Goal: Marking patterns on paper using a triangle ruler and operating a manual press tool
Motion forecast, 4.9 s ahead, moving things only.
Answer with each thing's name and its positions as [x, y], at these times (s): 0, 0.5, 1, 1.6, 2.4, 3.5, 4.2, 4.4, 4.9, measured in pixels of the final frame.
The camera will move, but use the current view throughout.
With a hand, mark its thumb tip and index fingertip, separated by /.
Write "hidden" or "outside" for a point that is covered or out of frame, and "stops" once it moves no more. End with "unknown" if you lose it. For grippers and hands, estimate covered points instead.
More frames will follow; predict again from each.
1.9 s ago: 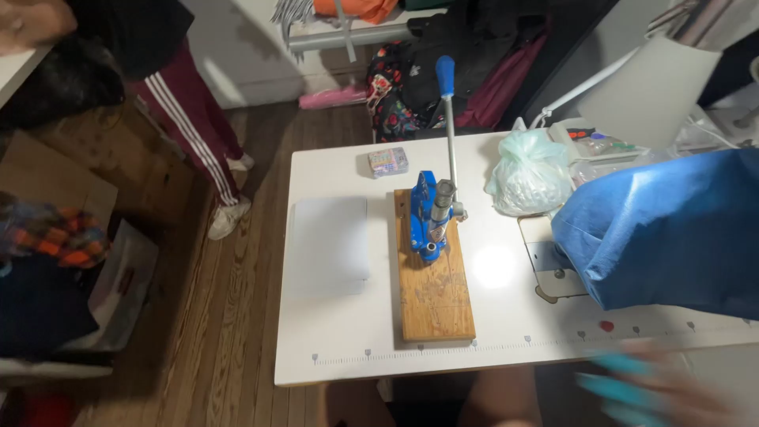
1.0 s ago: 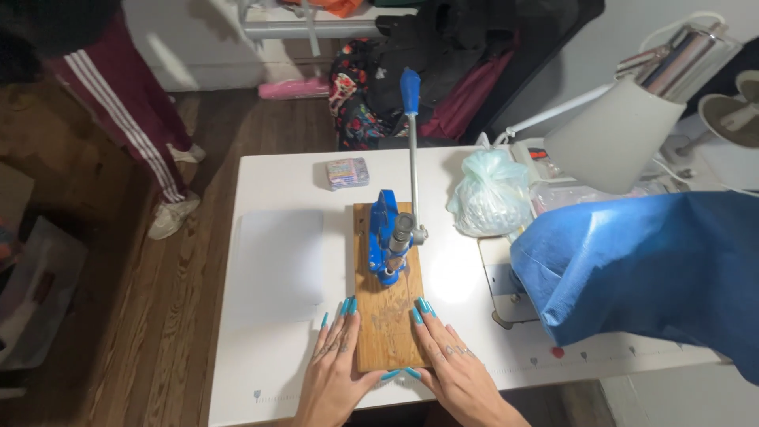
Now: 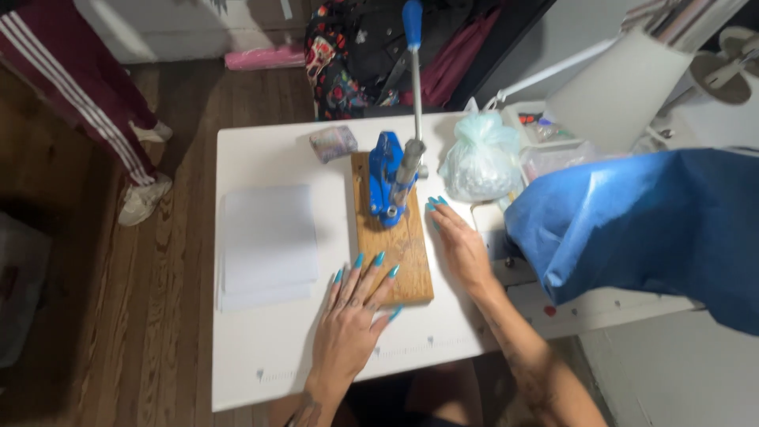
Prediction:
left hand: [393, 312]/[393, 274] [401, 339]/[398, 303] [402, 342]/[394, 306] [401, 337]/[393, 301] [402, 346]/[392, 314] [363, 331]/[361, 309] [378, 283]/[362, 248] [396, 261]/[388, 228] [401, 237]/[399, 228]
right hand: [441, 226]/[432, 212] [416, 237]/[422, 218] [383, 238]/[378, 222] [394, 238]/[395, 234] [492, 264]/[509, 262] [395, 236]/[403, 229] [390, 232]/[399, 223] stops

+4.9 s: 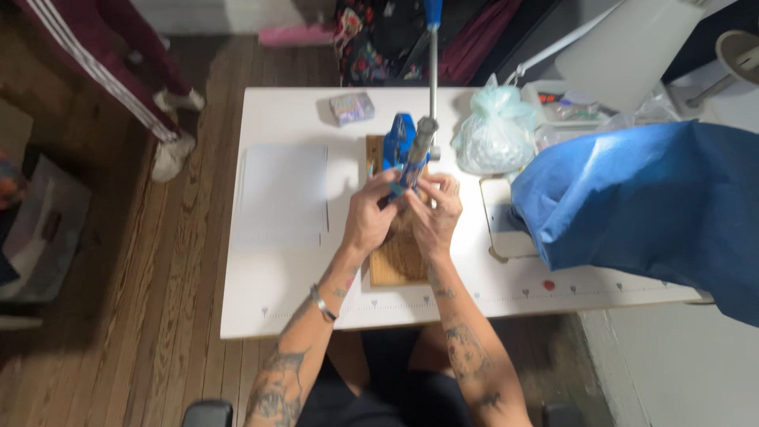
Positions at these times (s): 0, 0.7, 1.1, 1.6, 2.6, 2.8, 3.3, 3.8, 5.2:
left hand: [412, 197]/[410, 187] [400, 203]/[407, 179] [402, 204]/[409, 180] [401, 207]/[407, 180] [403, 207]/[405, 179] [406, 205]/[407, 177] [407, 205]/[407, 180] [409, 212]/[407, 182] [409, 213]/[390, 177]
right hand: [402, 189]/[411, 178] [398, 200]/[408, 181] [399, 196]/[408, 176] [390, 199]/[402, 164] [405, 203]/[410, 170] [415, 195]/[412, 162] [428, 204]/[408, 172] [423, 186]/[402, 153] [449, 194]/[424, 165]

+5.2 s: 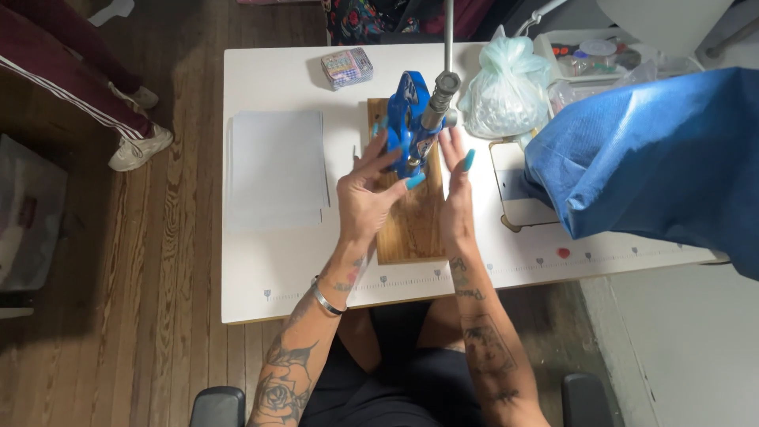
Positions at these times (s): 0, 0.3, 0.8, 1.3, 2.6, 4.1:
left hand: [419, 185]/[397, 145] [429, 170]/[408, 156] [424, 171]/[408, 144] [423, 177]/[405, 134] [417, 180]/[408, 151] [433, 188]/[416, 144]
right hand: [469, 163]/[436, 130] [480, 175]/[458, 150] [465, 177]/[447, 151] [458, 177]/[428, 146] [438, 178]/[425, 145] [441, 183]/[433, 146]

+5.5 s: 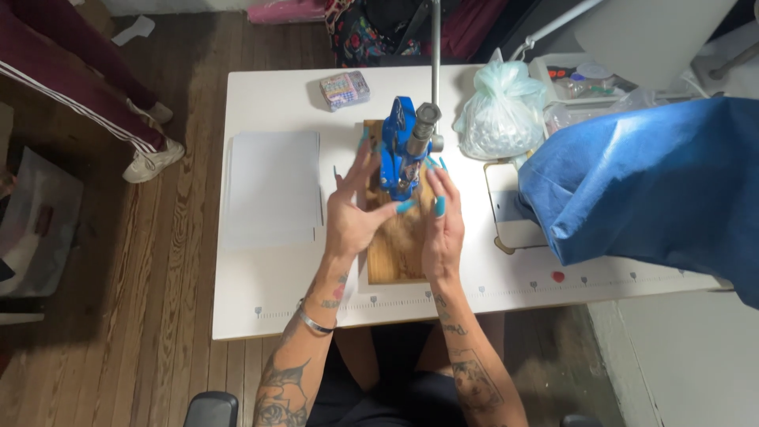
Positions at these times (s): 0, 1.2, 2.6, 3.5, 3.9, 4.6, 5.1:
blue hand press on wooden base: [398, 183] [413, 144] [403, 134] stops
green triangle ruler: hidden hidden hidden hidden outside outside [186, 50]
left hand: [405, 202]/[376, 152] [402, 244]/[389, 182] [319, 247]/[293, 214] [184, 113]/[115, 50] outside outside [174, 57]/[180, 61]
right hand: [441, 202]/[429, 168] [422, 241]/[443, 185] [450, 281]/[457, 239] [428, 229]/[436, 185] [427, 235]/[432, 191] [419, 232]/[422, 188] [433, 232]/[440, 196]

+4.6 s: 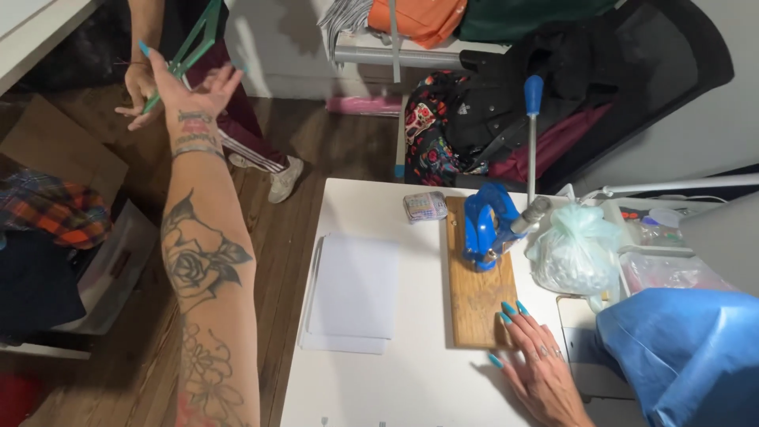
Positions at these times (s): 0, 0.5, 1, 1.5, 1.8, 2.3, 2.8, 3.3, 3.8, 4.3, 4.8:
small clear plastic box: [425, 206] [425, 206] [425, 206] [425, 206] [425, 206] [407, 203] [410, 218] [401, 210] stops
green triangle ruler: [190, 53] [330, 189] [427, 413] stops
left hand: [145, 51]/[193, 68] [318, 193]/[321, 195] [447, 408]/[444, 390] [413, 276]/[412, 254] [422, 217]/[427, 189] [407, 218]/[416, 190] [408, 232]/[417, 197] [438, 337]/[460, 306] [321, 371]/[327, 338] [299, 398]/[297, 356] [335, 302]/[335, 258]
right hand: [496, 361]/[504, 319] [511, 364]/[520, 330] outside/[512, 417] outside/[502, 411] outside/[516, 409] outside/[505, 401] [531, 374]/[541, 329] outside/[575, 395] outside outside [419, 414]/[427, 413]

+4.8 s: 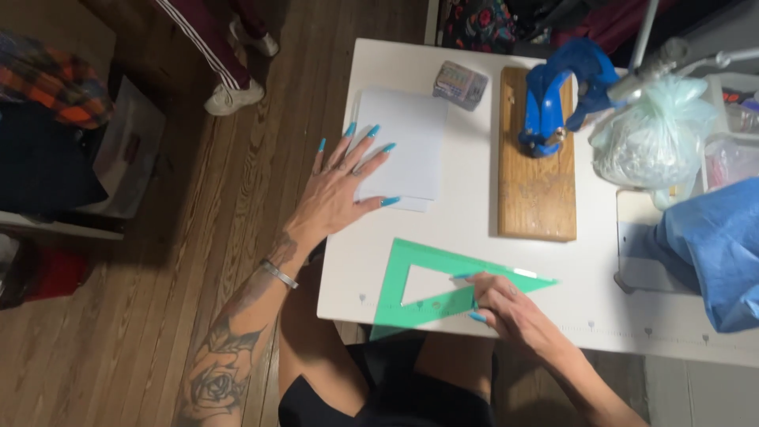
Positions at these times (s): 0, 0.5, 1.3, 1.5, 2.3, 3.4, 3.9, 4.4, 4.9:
green triangle ruler: [429, 285] [429, 285] [453, 313] stops
white paper sheet: [398, 145] [400, 142] [399, 227] [388, 230] [350, 334] [501, 331] [487, 337] [506, 404] [501, 404]
left hand: [389, 205]/[388, 156] [398, 183]/[396, 143] [392, 285]/[399, 246] [394, 313]/[391, 265] [300, 354]/[303, 330] [467, 335]/[472, 325] [478, 333]/[468, 352] [508, 383]/[514, 371] [511, 367]/[511, 380]
right hand: [477, 319]/[483, 318] [466, 310]/[469, 308] [565, 324]/[550, 324] [571, 289]/[578, 292] [506, 353]/[515, 300] [536, 392]/[525, 391] outside/[487, 392] [521, 361]/[515, 348] [515, 358]/[512, 348]

